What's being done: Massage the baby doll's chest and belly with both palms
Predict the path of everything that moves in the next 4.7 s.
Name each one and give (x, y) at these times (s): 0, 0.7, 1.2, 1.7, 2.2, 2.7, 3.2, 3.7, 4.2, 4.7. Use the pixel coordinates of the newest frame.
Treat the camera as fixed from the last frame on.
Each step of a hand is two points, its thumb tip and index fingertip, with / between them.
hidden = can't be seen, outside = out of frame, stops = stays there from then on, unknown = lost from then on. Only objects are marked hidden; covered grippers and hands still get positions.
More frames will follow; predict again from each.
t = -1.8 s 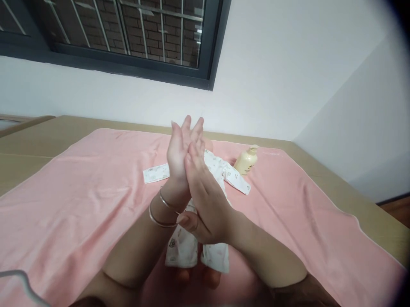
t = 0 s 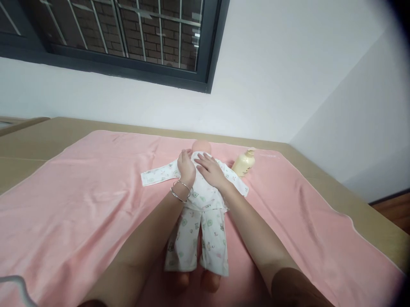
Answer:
left hand: (182, 149)/(191, 150) (197, 153)/(201, 152) (204, 159)/(206, 155) (197, 165)/(200, 165) (197, 160)/(190, 155) (202, 162)/(202, 160) (200, 165)/(195, 157) (201, 161)/(200, 159) (201, 162)/(194, 154) (201, 162)/(193, 154)
right hand: (198, 165)/(195, 159) (203, 162)/(207, 155) (203, 163)/(202, 154) (201, 170)/(197, 160) (205, 161)/(208, 155) (204, 163)/(202, 160) (205, 164)/(206, 161) (205, 161)/(207, 156) stops

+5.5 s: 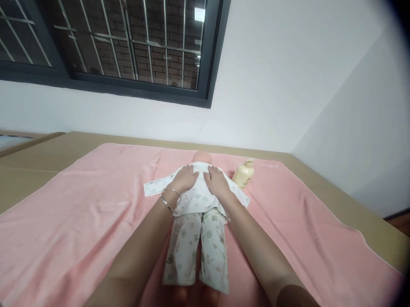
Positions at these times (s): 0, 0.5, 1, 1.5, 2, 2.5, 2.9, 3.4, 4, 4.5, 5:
left hand: (198, 172)/(193, 167) (200, 172)/(198, 165) (202, 186)/(210, 175) (202, 172)/(199, 165) (202, 172)/(199, 165) (203, 172)/(200, 166) (203, 172)/(200, 166) (202, 175)/(201, 168) (200, 171)/(200, 166) (202, 179)/(203, 179) (201, 180)/(201, 172)
right hand: (206, 173)/(208, 167) (206, 172)/(206, 166) (204, 187)/(197, 174) (206, 173)/(207, 166) (206, 173)/(207, 166) (206, 173)/(207, 166) (206, 173)/(207, 166) (205, 175)/(206, 168) (206, 172)/(205, 167) (206, 178)/(203, 181) (205, 179)/(206, 170)

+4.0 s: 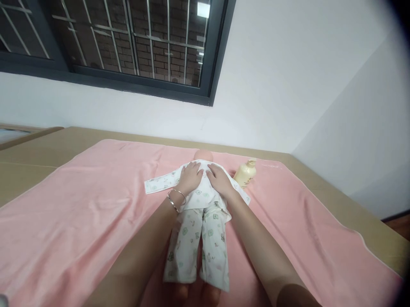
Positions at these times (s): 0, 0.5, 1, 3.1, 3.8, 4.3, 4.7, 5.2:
left hand: (201, 169)/(201, 164) (203, 177)/(204, 177) (202, 178)/(202, 170) (204, 177)/(204, 165) (207, 180)/(203, 172) (201, 170)/(197, 163) unknown
right hand: (207, 170)/(206, 165) (207, 176)/(205, 179) (206, 177)/(207, 168) (206, 181)/(204, 170) (205, 178)/(206, 168) (211, 169)/(211, 166) (202, 182)/(204, 172) (207, 171)/(207, 165)

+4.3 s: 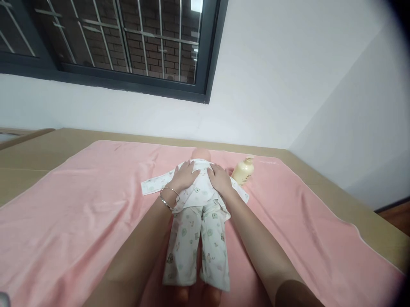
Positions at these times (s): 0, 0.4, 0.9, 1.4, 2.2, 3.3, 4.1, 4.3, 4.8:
right hand: (209, 168)/(209, 164) (200, 181)/(201, 171) (204, 170)/(204, 163) (204, 170)/(205, 163) (204, 171)/(205, 163) (205, 171)/(200, 169) (204, 173)/(201, 171) (206, 168)/(206, 163) (205, 175)/(203, 182)

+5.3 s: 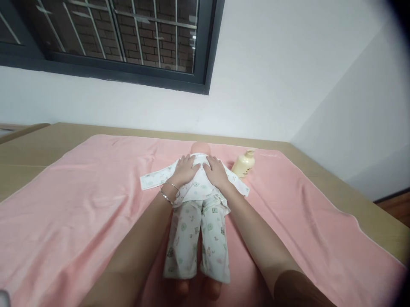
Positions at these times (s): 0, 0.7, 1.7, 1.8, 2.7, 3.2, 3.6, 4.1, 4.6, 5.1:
left hand: (199, 164)/(194, 156) (199, 164)/(195, 156) (197, 162)/(195, 157) (196, 161)/(195, 157) (190, 155)/(191, 153) (186, 160)/(191, 151) (210, 148)/(208, 142) (231, 145)/(235, 149) (227, 148)/(236, 149) (212, 153)/(220, 148)
right hand: (204, 164)/(206, 157) (203, 164)/(205, 158) (203, 165)/(205, 159) (203, 165)/(205, 159) (200, 165)/(200, 155) (195, 169)/(194, 160) (248, 136)/(241, 135) (258, 138)/(247, 147) (258, 144)/(245, 148) (250, 144)/(239, 143)

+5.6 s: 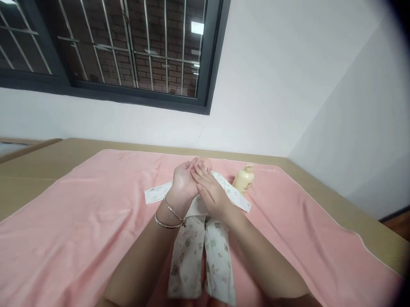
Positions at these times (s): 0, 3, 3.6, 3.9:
left hand: (192, 163)/(198, 156) (206, 158)/(215, 143) (188, 153)/(195, 154) (193, 165)/(199, 168)

